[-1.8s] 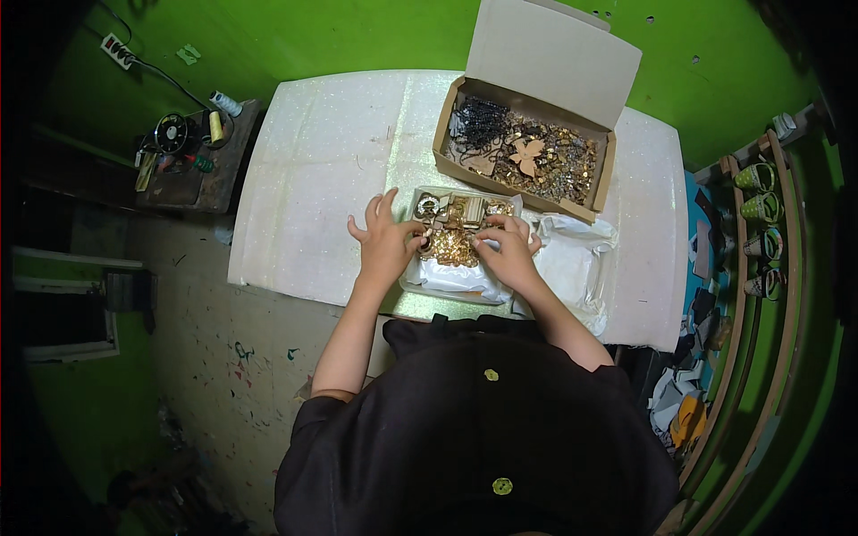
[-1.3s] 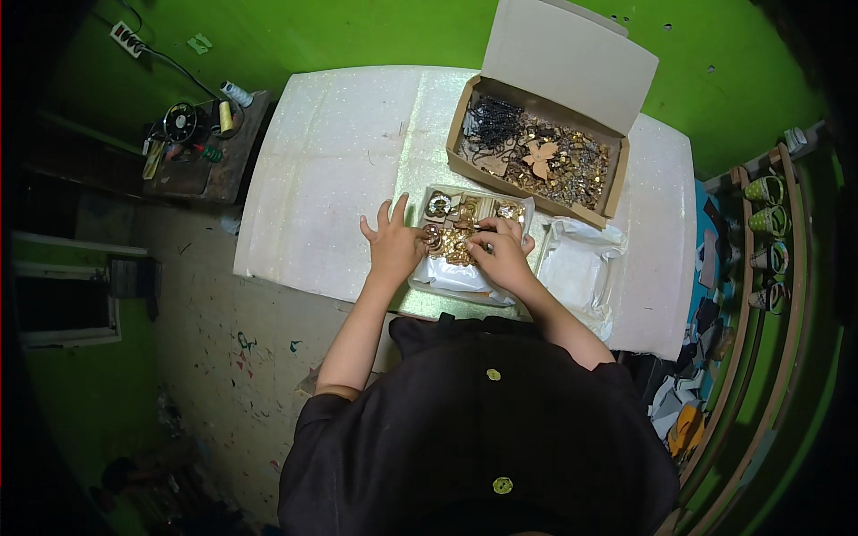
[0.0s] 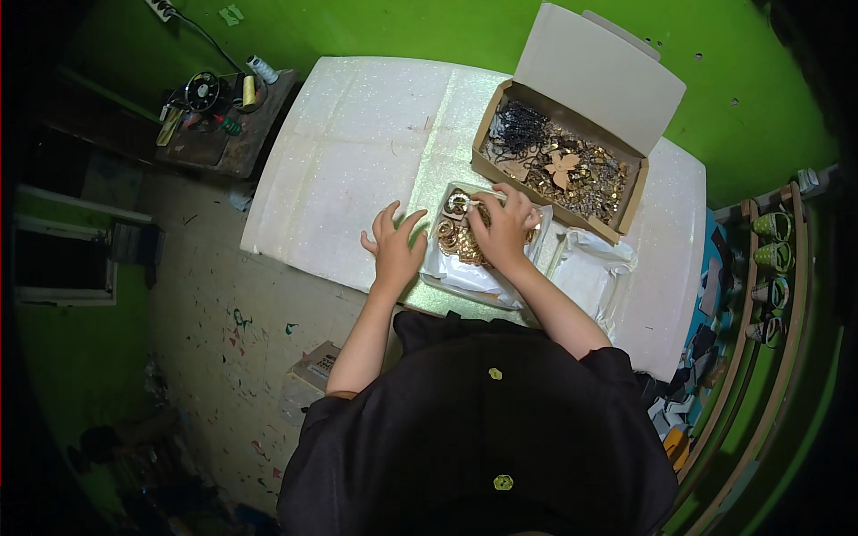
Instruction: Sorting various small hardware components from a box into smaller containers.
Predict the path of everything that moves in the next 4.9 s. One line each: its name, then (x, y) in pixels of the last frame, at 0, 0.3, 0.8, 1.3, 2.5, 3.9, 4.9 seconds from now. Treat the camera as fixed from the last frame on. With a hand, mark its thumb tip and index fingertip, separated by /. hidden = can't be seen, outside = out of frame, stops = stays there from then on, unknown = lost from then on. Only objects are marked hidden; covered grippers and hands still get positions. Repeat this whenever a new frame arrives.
left hand: (424, 239)/(424, 217) (433, 219)/(434, 196) (521, 187)/(530, 164) (574, 191)/(582, 170) (602, 187)/(615, 185) (567, 168)/(579, 167) (590, 194)/(599, 187)
right hand: (473, 212)/(477, 203) (559, 210)/(565, 199) (604, 228)/(641, 217) (606, 241)/(622, 225) (604, 242)/(619, 226) (617, 213)/(622, 187) (624, 216)/(637, 187)

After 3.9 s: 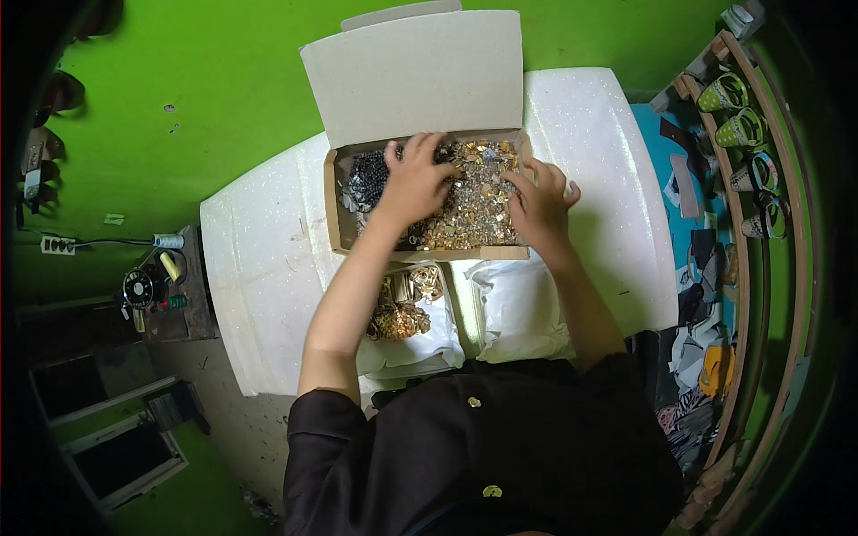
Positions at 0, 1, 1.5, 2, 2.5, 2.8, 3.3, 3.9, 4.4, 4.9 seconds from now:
left hand: (441, 191)/(453, 181) (485, 195)/(492, 181) (503, 182)/(507, 166) (490, 186)/(491, 172) (453, 196)/(452, 189) (441, 217)/(437, 201) (410, 217)/(394, 188) (403, 215)/(394, 194) (402, 216)/(396, 198) (406, 217)/(401, 198)
right hand: (521, 203)/(510, 174) (534, 195)/(530, 158) (535, 196)/(533, 158) (535, 195)/(534, 158) (534, 194)/(534, 157) (529, 191)/(531, 158) (500, 165)/(505, 156) (491, 171)/(490, 162) (483, 186)/(486, 182) (502, 185)/(502, 176)

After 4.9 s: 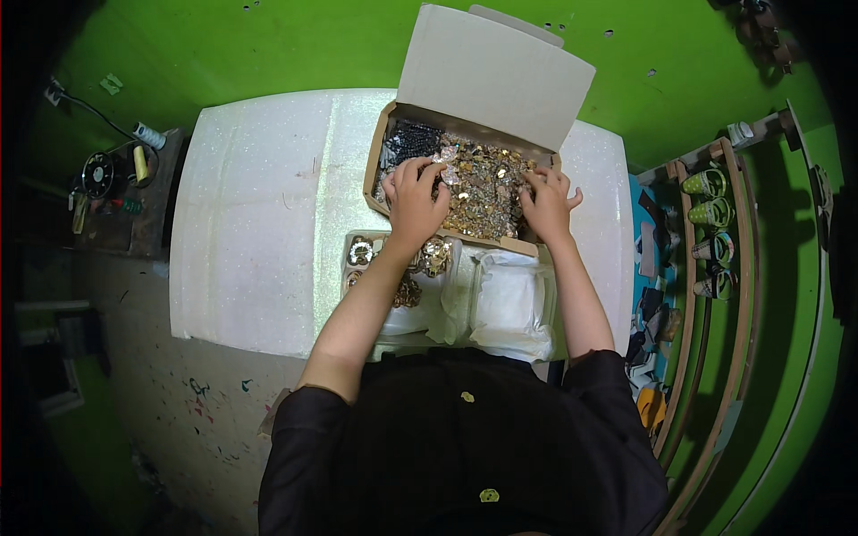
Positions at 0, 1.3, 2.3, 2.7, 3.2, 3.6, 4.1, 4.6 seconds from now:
butterfly-shaped ornament: (449, 166) (449, 166) (449, 166) (449, 166) (449, 166) (446, 167) (472, 155) (452, 206)
small gold buckle: hidden (423, 245) (407, 261) hidden hidden hidden hidden hidden
left hand: (441, 187)/(443, 169) (413, 254)/(414, 241) (344, 270)/(338, 256) (361, 267)/(354, 237) (423, 232)/(419, 188) (424, 255)/(420, 210) (416, 268)/(419, 221) (416, 262)/(418, 216)
right hand: (523, 193)/(524, 187) (433, 250)/(427, 245) (407, 280)/(405, 253) (440, 272)/(440, 241) (499, 222)/(513, 193) (447, 201)/(462, 160) (489, 179)/(483, 159) (473, 215)/(469, 212)

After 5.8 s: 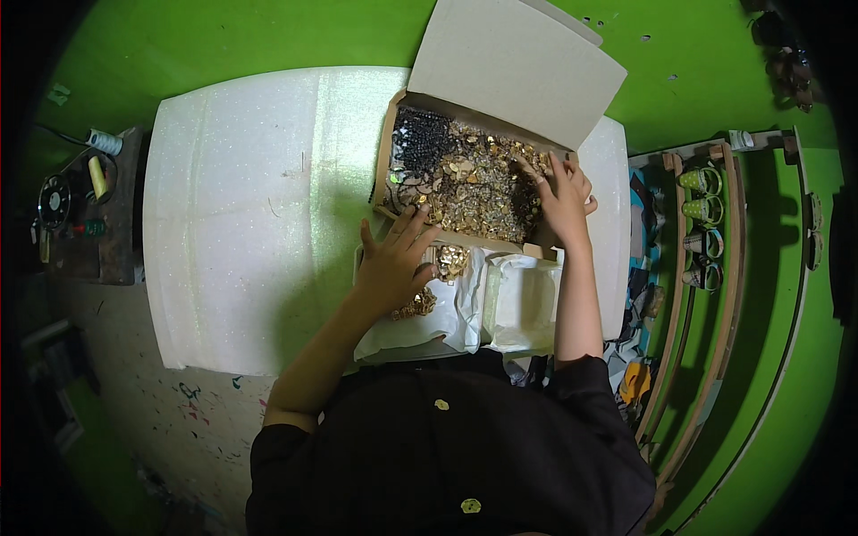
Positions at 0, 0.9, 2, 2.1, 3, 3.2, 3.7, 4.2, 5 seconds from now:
round black button ornament: hidden hidden hidden hidden (435, 159) (444, 154) (430, 173) (418, 254) (403, 291)
left hand: (429, 269)/(434, 228) (430, 266)/(436, 222) (423, 257)/(401, 203) (410, 251)/(379, 199) (424, 170)/(419, 150) (435, 160)/(428, 152) (418, 182)/(411, 176) (411, 269)/(402, 256) (404, 306)/(397, 287)
right hand: (538, 184)/(546, 161) (516, 176)/(519, 174) (412, 183)/(401, 175) (411, 178)/(402, 174) (444, 160)/(435, 152) (454, 151)/(441, 141) (450, 187)/(450, 155) (429, 275)/(429, 249) (409, 309)/(409, 288)

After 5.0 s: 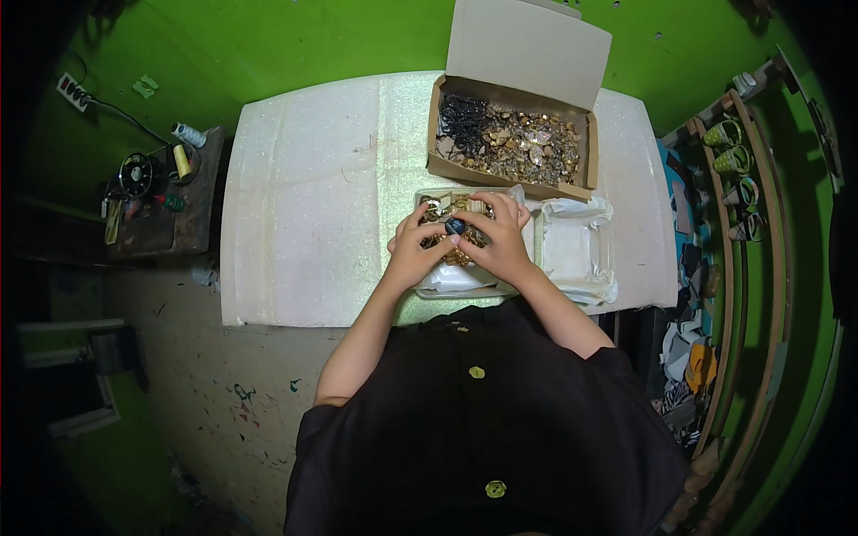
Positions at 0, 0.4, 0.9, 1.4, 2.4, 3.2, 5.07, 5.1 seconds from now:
bundle of black cords: (463, 122) (463, 122) (463, 122) (463, 122) (463, 122) (479, 123) (502, 147) (502, 147)
round black button ornament: (454, 226) (486, 222) (494, 206) (493, 205) hidden hidden (489, 204) (489, 204)
left hand: (456, 243)/(451, 231) (448, 255)/(441, 228) (467, 245)/(474, 215) (470, 245)/(476, 211) (438, 190)/(439, 161) (436, 155)/(431, 130) (480, 138)/(488, 119) (480, 137)/(487, 119)
right hand: (459, 239)/(458, 217) (486, 236)/(487, 215) (501, 221)/(497, 200) (498, 220)/(494, 194) (497, 157)/(487, 150) (489, 136)/(493, 122) (543, 186)/(547, 177) (544, 185)/(548, 173)

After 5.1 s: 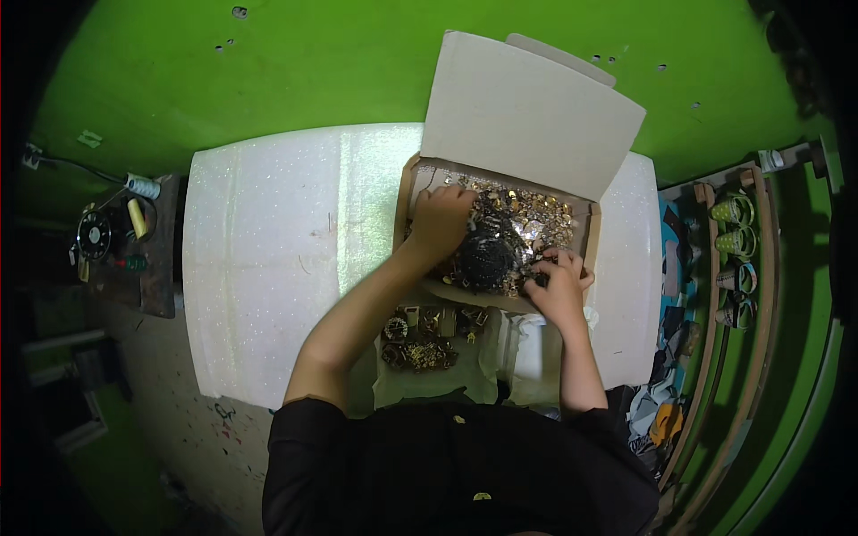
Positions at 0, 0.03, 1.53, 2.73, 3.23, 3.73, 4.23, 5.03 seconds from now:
small gold clasp: hidden hidden (434, 218) (414, 338) (406, 343) (428, 353) (422, 341) hidden
left hand: (465, 222)/(477, 198) (464, 218)/(475, 195) (447, 228)/(443, 197) (417, 345)/(408, 323) (407, 350)/(397, 328) (419, 366)/(421, 358) (411, 361)/(423, 345) (402, 364)/(396, 349)
right hand: (530, 287)/(536, 273) (531, 286)/(539, 268) (519, 218)/(530, 221) (480, 360)/(483, 341) (458, 350)/(446, 338) (438, 362)/(442, 352) (462, 347)/(461, 340) (438, 355)/(440, 355)

